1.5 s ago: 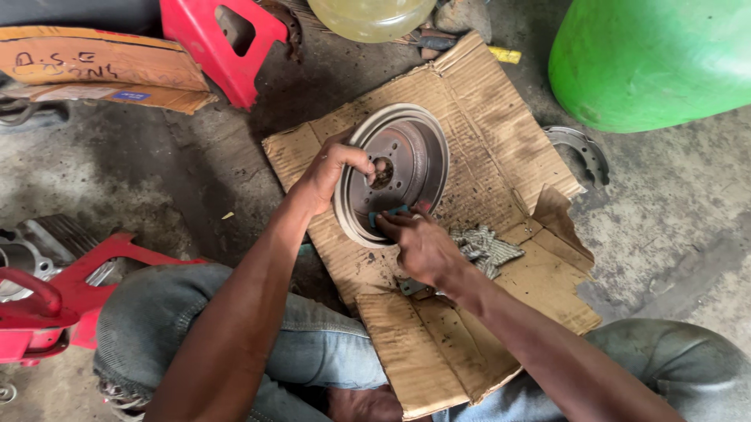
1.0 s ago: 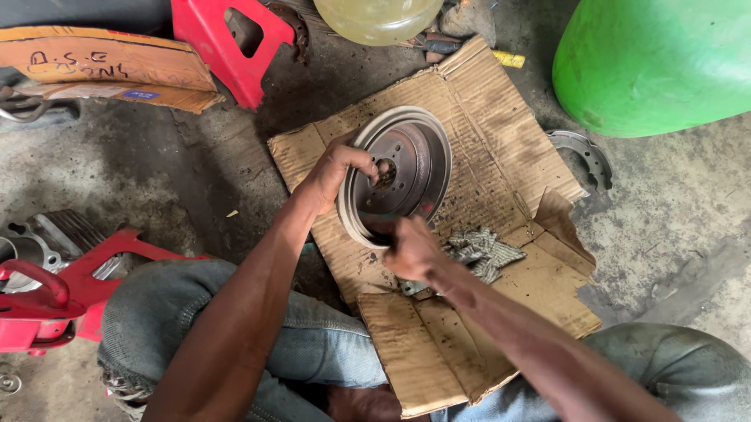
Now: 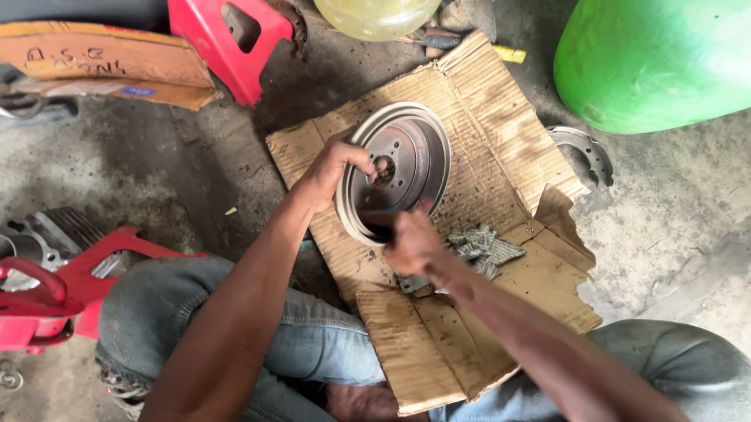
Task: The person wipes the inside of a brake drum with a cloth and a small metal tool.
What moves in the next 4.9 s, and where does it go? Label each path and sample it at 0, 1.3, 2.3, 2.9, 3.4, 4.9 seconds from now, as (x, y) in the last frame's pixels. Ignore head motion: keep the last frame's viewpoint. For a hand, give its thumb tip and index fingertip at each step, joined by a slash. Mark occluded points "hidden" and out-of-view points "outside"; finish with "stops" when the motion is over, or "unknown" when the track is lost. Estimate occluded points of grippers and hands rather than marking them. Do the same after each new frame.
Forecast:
small teal and dark abrasive cloth: (380, 220) (408, 203) (364, 218) (373, 220) (403, 209) (405, 210)
right hand: (397, 242)/(362, 215) (409, 235)/(387, 213) (370, 253)/(350, 204) (390, 252)/(371, 228) (423, 245)/(412, 227) (418, 251)/(400, 216)

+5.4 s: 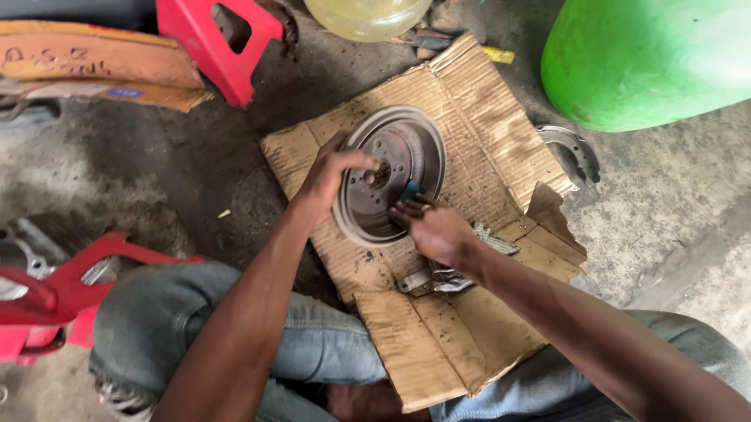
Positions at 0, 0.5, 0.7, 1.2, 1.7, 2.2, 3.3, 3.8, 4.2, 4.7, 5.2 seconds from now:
small teal and dark abrasive cloth: (407, 195) (401, 200) (398, 200) (388, 218) (369, 222) (386, 214) (379, 224) (388, 222) (381, 224) (377, 225) (403, 203)
right hand: (399, 246)/(372, 219) (415, 244)/(383, 209) (420, 241)/(390, 215) (410, 234)/(386, 225) (379, 244)/(348, 222) (402, 221)/(391, 226) (393, 224)/(366, 216) (398, 208)/(378, 209) (385, 210)/(373, 216) (392, 225)/(377, 233) (408, 196)/(392, 188)

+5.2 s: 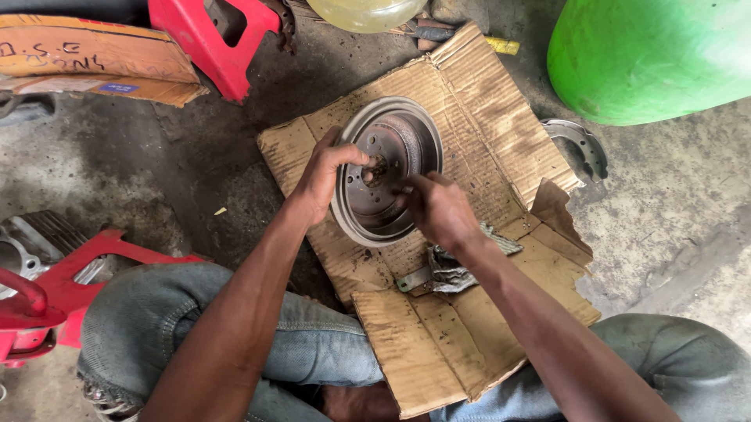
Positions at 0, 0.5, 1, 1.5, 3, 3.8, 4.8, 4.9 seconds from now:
small teal and dark abrasive cloth: (401, 199) (399, 210) (396, 222) (393, 229) (396, 218) (403, 214) (405, 207) (388, 209)
left hand: (361, 154)/(362, 146) (360, 156)/(362, 144) (361, 154)/(363, 143) (359, 154)/(362, 142) (358, 159)/(361, 144) (359, 156)/(360, 146) (367, 202)/(362, 149) (366, 194)/(360, 150)
right hand: (406, 192)/(391, 184) (394, 207)/(387, 197) (396, 247)/(380, 216) (385, 236)/(365, 222) (399, 206)/(391, 208) (410, 209)/(395, 211) (408, 204)/(406, 207) (399, 215)/(376, 201)

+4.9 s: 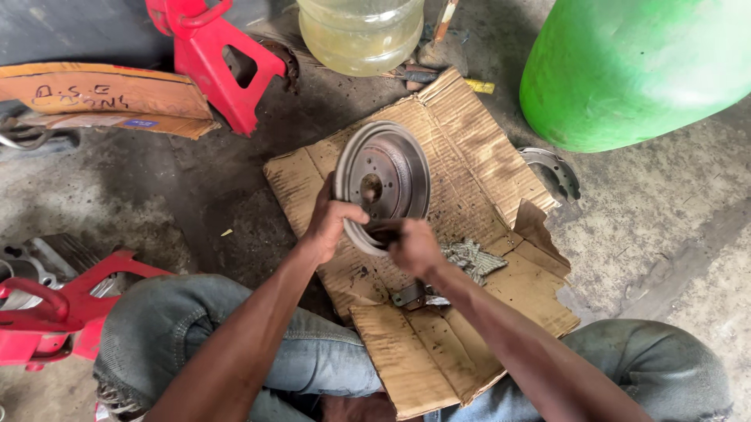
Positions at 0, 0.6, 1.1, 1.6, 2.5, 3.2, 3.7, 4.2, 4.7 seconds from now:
round metal brake drum: (381, 188) (379, 207) stops
small teal and dark abrasive cloth: (383, 232) (403, 236) (381, 252) (364, 247) (377, 237) (383, 236) (371, 233) (367, 235) (384, 230)
left hand: (363, 216)/(357, 179) (357, 190)/(367, 182) stops
right hand: (393, 237)/(371, 225) (414, 244)/(393, 231) (391, 250)/(379, 250) (363, 246)/(347, 231) (375, 250)/(368, 238) (368, 249)/(360, 238) (378, 243)/(360, 240) (368, 244)/(355, 234) (400, 238)/(376, 230)

